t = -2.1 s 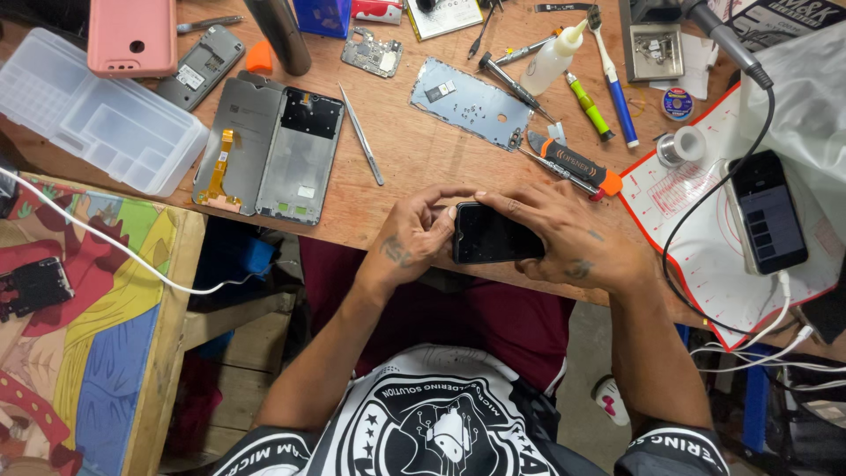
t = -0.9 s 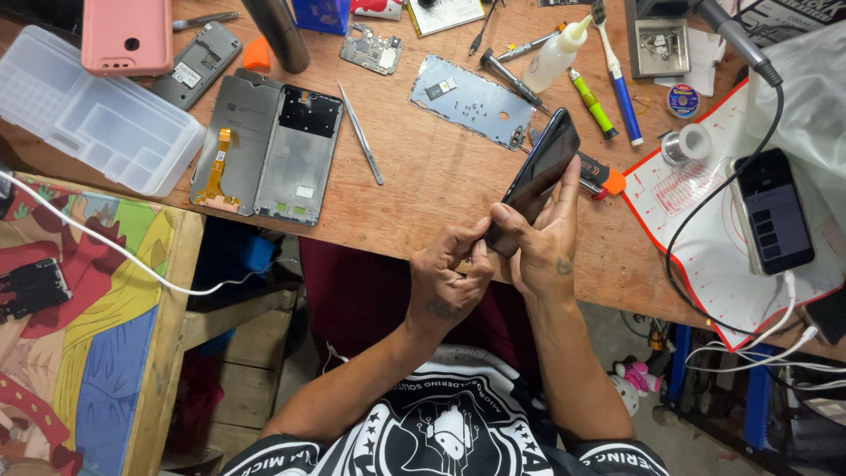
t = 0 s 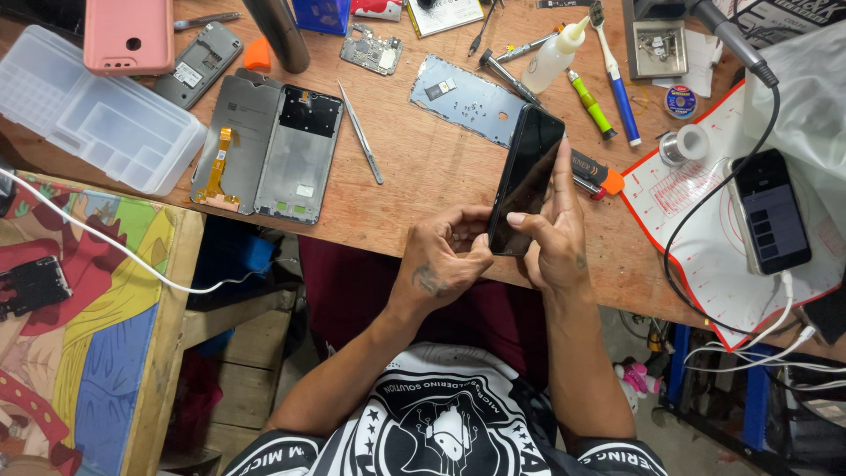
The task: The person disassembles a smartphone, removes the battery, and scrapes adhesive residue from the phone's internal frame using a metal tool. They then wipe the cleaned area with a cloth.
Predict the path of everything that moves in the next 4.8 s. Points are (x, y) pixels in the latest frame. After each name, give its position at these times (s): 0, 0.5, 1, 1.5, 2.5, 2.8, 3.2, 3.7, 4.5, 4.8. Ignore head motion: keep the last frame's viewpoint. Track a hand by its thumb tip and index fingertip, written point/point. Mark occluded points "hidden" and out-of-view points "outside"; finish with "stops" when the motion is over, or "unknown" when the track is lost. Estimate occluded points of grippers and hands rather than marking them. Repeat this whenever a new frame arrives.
black smartphone body (midframe): (525, 181) (519, 185) (512, 189) (508, 196) (498, 200) (494, 202) (490, 201) (500, 209) (503, 228) (502, 232)
left hand: (487, 239)/(497, 216) (484, 229)/(490, 179) (488, 223)/(495, 176) (486, 211)/(491, 145) (468, 188)/(478, 177) (459, 172)/(467, 130) (444, 167)/(455, 153) (448, 208)/(466, 159) (445, 204)/(461, 202) (447, 213)/(465, 212)
right hand: (516, 223)/(557, 136) (504, 227)/(546, 138) (495, 240)/(534, 137) (488, 248)/(530, 139) (467, 257)/(531, 139) (469, 261)/(521, 140) (482, 267)/(512, 143) (506, 254)/(486, 160) (523, 263)/(476, 190) (522, 266)/(473, 194)

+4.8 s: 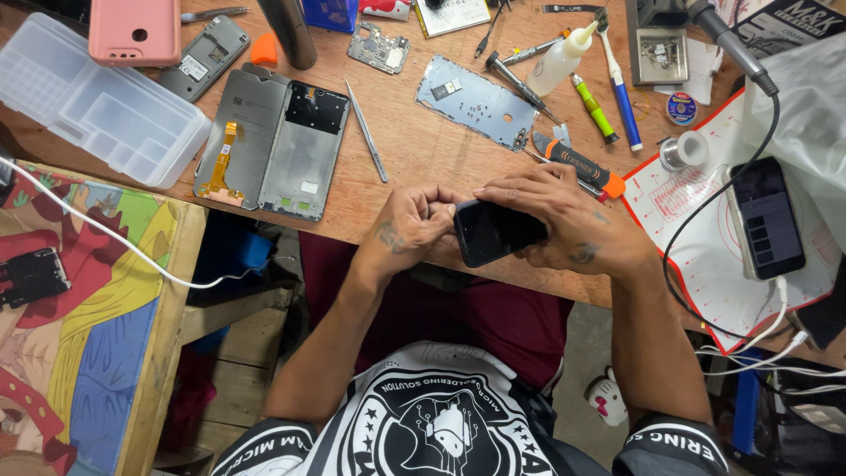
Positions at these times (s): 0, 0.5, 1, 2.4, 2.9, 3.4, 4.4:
black smartphone body (midframe): (506, 229) (480, 161) (518, 167) (548, 179) (541, 187) (538, 192) (514, 201)
black phone rear housing frame: hidden hidden hidden (486, 168) (454, 172) (440, 183) (425, 175)
silver phone battery with yellow edges: hidden hidden hidden (545, 191) (539, 200) (537, 204) (511, 215)
left hand: (453, 209)/(469, 209) (421, 212)/(429, 198) (475, 237)/(480, 209) (455, 234)/(459, 184) (421, 232)/(421, 182) (390, 226)/(400, 187) (484, 221)/(482, 184)
right hand: (525, 263)/(479, 190) (523, 223)/(571, 159) (488, 221)/(535, 149) (580, 215)/(538, 170) (579, 190)/(538, 165) (586, 192)/(551, 173) (526, 215)/(526, 191)

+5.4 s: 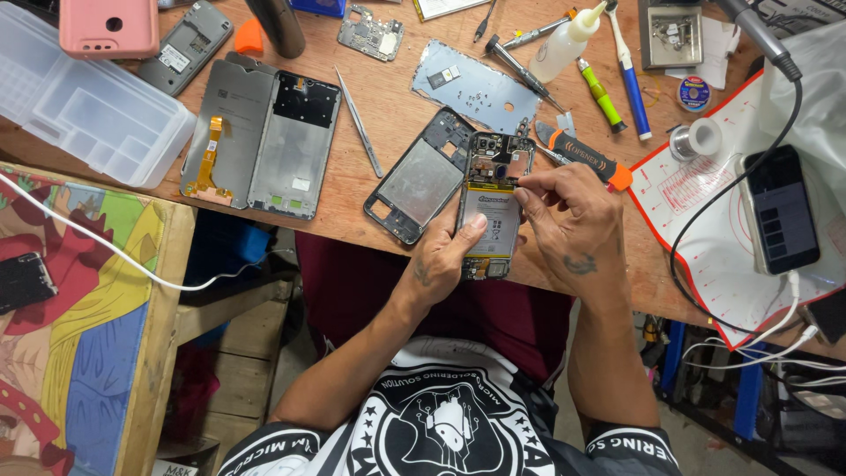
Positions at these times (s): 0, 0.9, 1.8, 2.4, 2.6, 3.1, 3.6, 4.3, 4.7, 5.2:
black smartphone body (midframe): (492, 206) (491, 216) (478, 211) (463, 205) (463, 201) (465, 201) (466, 202) (474, 209) stops
silver phone battery with yellow edges: (489, 222) (486, 231) (479, 227) (469, 219) (468, 216) (470, 216) (471, 218) (477, 225) stops
black and orange scraper tool: (583, 156) (583, 156) (583, 156) (587, 158) (546, 223) (539, 222) (542, 217) (557, 223) stops
left hand: (480, 218)/(502, 194) (447, 199)/(508, 205) (442, 205)/(497, 197) (428, 199)/(484, 188) (429, 201)/(482, 188) (431, 204)/(482, 192) (433, 206)/(482, 193) (439, 204)/(496, 199) stops
right hand: (517, 192)/(525, 179) (508, 203)/(531, 203) (556, 170)/(567, 154) (581, 159)/(592, 150) (543, 231)/(545, 198) (527, 227)/(529, 196) (539, 224)/(532, 195) (543, 229)/(542, 197) (539, 234)/(540, 206) (537, 238)/(539, 206)

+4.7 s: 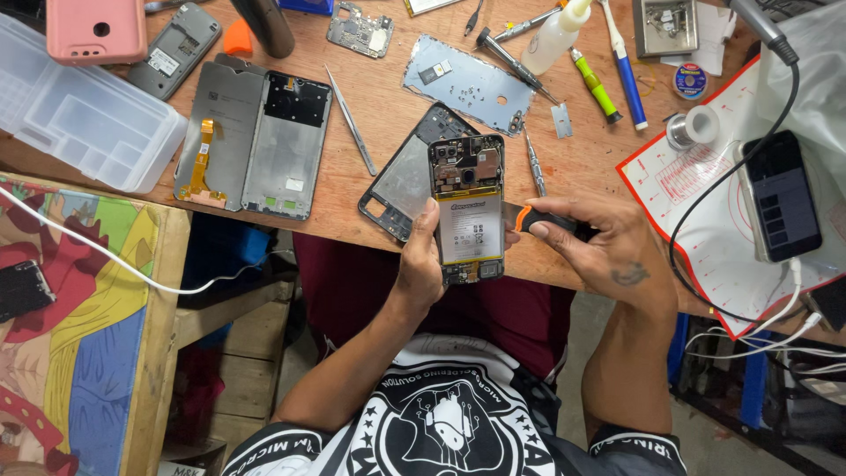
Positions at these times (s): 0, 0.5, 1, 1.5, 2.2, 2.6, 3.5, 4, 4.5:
black smartphone body (midframe): (468, 209) (466, 208) (467, 206) (473, 209) (458, 205) (428, 209) (430, 205) (449, 215) (471, 226)
silver phone battery with yellow edges: (471, 227) (470, 227) (476, 225) (483, 229) (506, 257) (515, 183) (509, 172) stops
black and orange scraper tool: (549, 223) (546, 220) (545, 217) (547, 208) (585, 235) (582, 192) (597, 156) (589, 174) (589, 174)
left hand: (431, 202)/(492, 200) (429, 204)/(487, 197) (430, 202)/(486, 194) (442, 205)/(486, 200) (420, 198)/(479, 195) (383, 208)/(451, 190) (388, 205)/(449, 185) (413, 212)/(468, 199) (441, 223)/(481, 204)
right hand: (535, 231)/(536, 202) (534, 235)/(535, 202) (528, 226)/(533, 198) (499, 223)/(509, 207) (553, 258)/(561, 234) (555, 170)/(561, 153) (578, 166)/(619, 118) (540, 182)/(550, 178) (465, 211)/(466, 193)

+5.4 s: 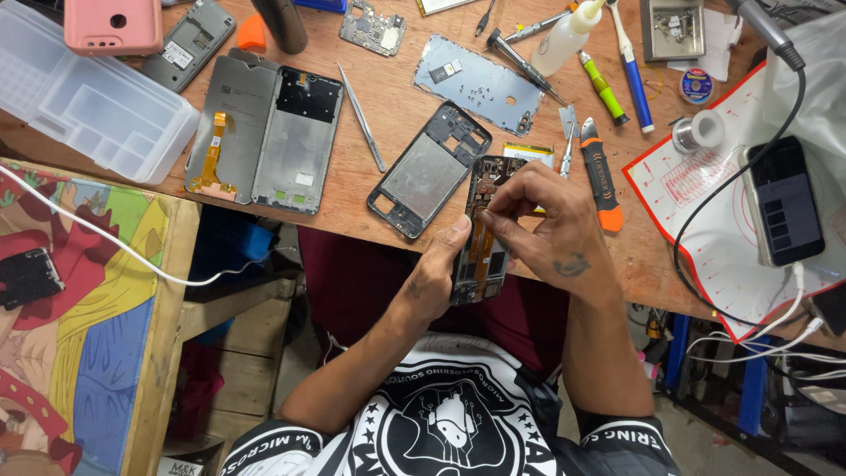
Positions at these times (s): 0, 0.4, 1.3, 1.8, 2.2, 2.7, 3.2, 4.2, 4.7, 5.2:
black smartphone body (midframe): (485, 230) (481, 224) (465, 188) (469, 184) (468, 184) (466, 184) (465, 187) (496, 169) (501, 169) (489, 170)
phone display panel with orange flex cable: hidden hidden hidden hidden hidden hidden hidden (443, 179) (431, 184) (417, 177)
left hand: (459, 218)/(506, 230) (446, 214)/(489, 210) (449, 201)/(468, 159) (474, 212)/(477, 169) (471, 204)/(473, 165) (463, 196)/(474, 165) (462, 196)/(472, 157) (420, 178)/(458, 210) (396, 177)/(448, 187) (429, 178)/(435, 185)
right hand: (484, 218)/(498, 208) (489, 227)/(502, 212) (460, 274)/(477, 221) (482, 261)/(483, 225) (487, 256)/(485, 221) (485, 255)/(482, 222) (485, 255)/(487, 221) (528, 239)/(519, 202) (549, 225)/(521, 181) (529, 214)/(508, 189)

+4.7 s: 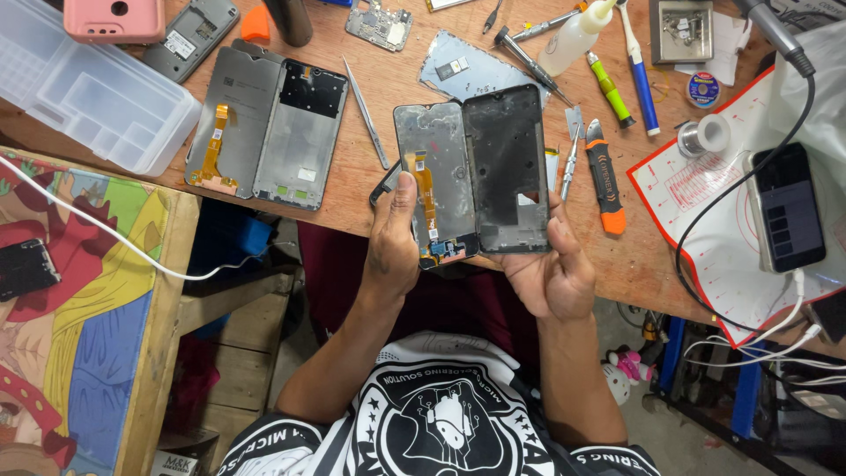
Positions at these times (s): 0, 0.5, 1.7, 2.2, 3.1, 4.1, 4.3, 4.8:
black smartphone body (midframe): (508, 169) (494, 169) (522, 155) (533, 161) (517, 162) (519, 159) (509, 168) (482, 190)
black phone rear housing frame: (385, 188) (385, 188) (385, 188) (385, 188) (385, 188) (422, 142) (414, 141) (403, 143)
phone display panel with orange flex cable: (436, 182) (423, 176) (408, 166) (258, 117) (236, 101) (235, 114) stops
metal tweezers: (366, 114) (366, 114) (366, 114) (366, 114) (366, 114) (353, 90) (355, 85) (355, 95)
light blue phone back cover with screws: (478, 73) (478, 73) (478, 73) (478, 73) (478, 73) (465, 66) (459, 65) (466, 68)
left hand: (401, 176)/(454, 186) (435, 177)/(441, 183) (415, 182)/(424, 163) (267, 132)/(237, 107) (224, 111)/(195, 65) (425, 196)/(398, 144) (421, 192)/(395, 144) (465, 189)/(453, 147)
right hand: (555, 227)/(527, 182) (534, 215)/(513, 189) (539, 206)/(532, 185) (549, 209)/(543, 183) (544, 210)/(530, 184) (535, 211)/(531, 184) (528, 220)/(522, 191) (502, 241)/(501, 205)

